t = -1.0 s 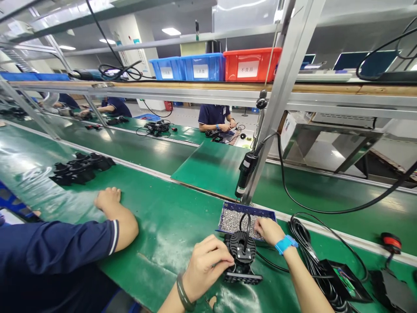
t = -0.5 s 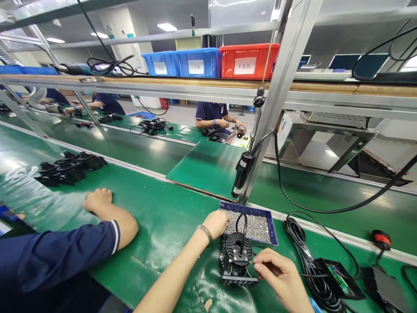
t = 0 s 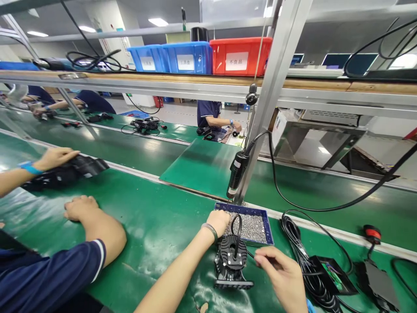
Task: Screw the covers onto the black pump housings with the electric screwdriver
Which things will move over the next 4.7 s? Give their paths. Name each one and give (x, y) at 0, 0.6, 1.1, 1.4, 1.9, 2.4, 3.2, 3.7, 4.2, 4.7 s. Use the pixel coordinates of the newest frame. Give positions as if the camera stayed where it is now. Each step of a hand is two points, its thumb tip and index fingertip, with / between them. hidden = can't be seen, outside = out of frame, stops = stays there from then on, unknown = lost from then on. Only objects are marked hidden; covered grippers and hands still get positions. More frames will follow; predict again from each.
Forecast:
black electric screwdriver: (237, 173) (237, 173) (237, 173) (237, 173) (237, 173) (259, 185) (349, 238) (307, 234) (307, 247) (310, 276)
right hand: (254, 255)/(255, 257) (243, 239)/(241, 241) (247, 263)/(242, 239) (242, 265)/(239, 242) (245, 189)/(245, 177) (246, 185)/(252, 178) unknown

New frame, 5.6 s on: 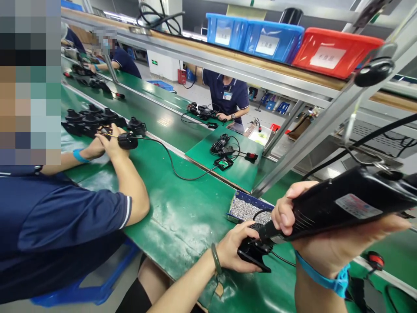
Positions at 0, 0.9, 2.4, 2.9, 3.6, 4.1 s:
black electric screwdriver: (339, 204) (334, 194) outside (409, 230) (389, 229) (388, 240)
left hand: (259, 275)/(258, 240) (270, 269)/(263, 239) (266, 250)/(263, 233) (268, 229)/(268, 228) (269, 226)/(268, 236) (269, 226)/(268, 236)
right hand: outside/(291, 197) outside/(315, 173) unknown

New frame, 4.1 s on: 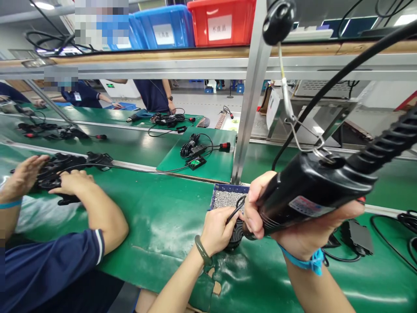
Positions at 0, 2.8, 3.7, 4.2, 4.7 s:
black electric screwdriver: (306, 196) (232, 154) stops
black pump housing: (235, 233) (287, 252) (292, 209) (405, 241) hidden
black pump housing: (70, 185) (70, 185) (70, 185) (70, 185) (178, 230)
left hand: (238, 213)/(244, 222) (174, 235)/(181, 224) unknown

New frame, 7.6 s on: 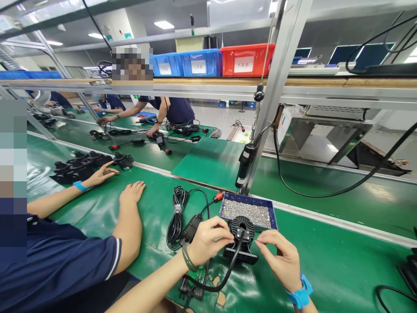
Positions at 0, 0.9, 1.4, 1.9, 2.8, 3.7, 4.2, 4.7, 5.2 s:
black electric screwdriver: (245, 165) (245, 165) (245, 165) (245, 165) (245, 165) (245, 165) (245, 165) (289, 171) (295, 192)
left hand: (234, 239)/(233, 240) (240, 214)/(237, 210) (235, 204)/(237, 206) (235, 218)/(237, 219) (249, 263)/(238, 220) (253, 271)/(240, 221) (251, 268)/(240, 222) (249, 265)/(242, 224) (247, 261)/(240, 226)
right hand: (258, 242)/(258, 245) (245, 217)/(252, 220) (254, 211)/(252, 218) (260, 218)/(262, 220) (253, 218)/(253, 218) (251, 226)/(249, 224) (253, 192)/(253, 179) (265, 174)/(277, 152) (345, 194)/(266, 178)

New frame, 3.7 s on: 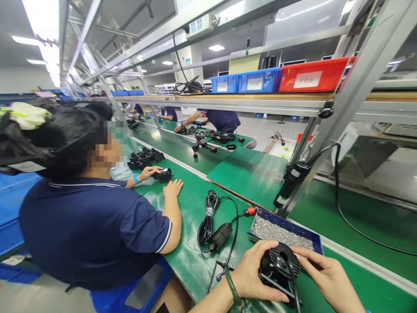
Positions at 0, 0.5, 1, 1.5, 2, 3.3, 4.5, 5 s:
black electric screwdriver: (291, 184) (291, 184) (364, 204) (393, 237) (380, 243) (286, 215) (264, 200) (251, 202)
left hand: (291, 312)/(277, 245) (288, 307)/(277, 246) (285, 302)/(279, 250) (283, 296)/(277, 251) (281, 293)/(274, 252) outside/(285, 260) (308, 302)/(287, 261) (309, 303)/(288, 262)
right hand: (293, 256)/(288, 252) (298, 216)/(297, 201) (327, 201)/(345, 177) outside/(334, 206) outside/(318, 215) (405, 238)/(284, 206) (339, 198)/(281, 191) (319, 203)/(271, 192)

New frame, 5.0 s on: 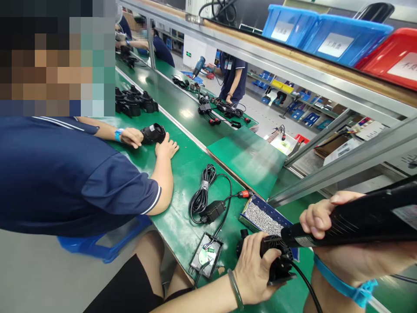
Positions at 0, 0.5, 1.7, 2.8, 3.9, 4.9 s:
black electric screwdriver: (362, 219) outside outside (324, 188) stops
black pump housing: (274, 258) (279, 251) (270, 249) (265, 274) (252, 293) outside
coiled black cable with power adapter: (203, 193) (203, 193) (203, 193) (203, 193) (203, 193) (207, 181)
left hand: (289, 284)/(282, 251) (291, 274)/(281, 243) (272, 263)/(286, 251) (279, 261)/(276, 217) (259, 277)/(260, 223) (219, 210)/(207, 182)

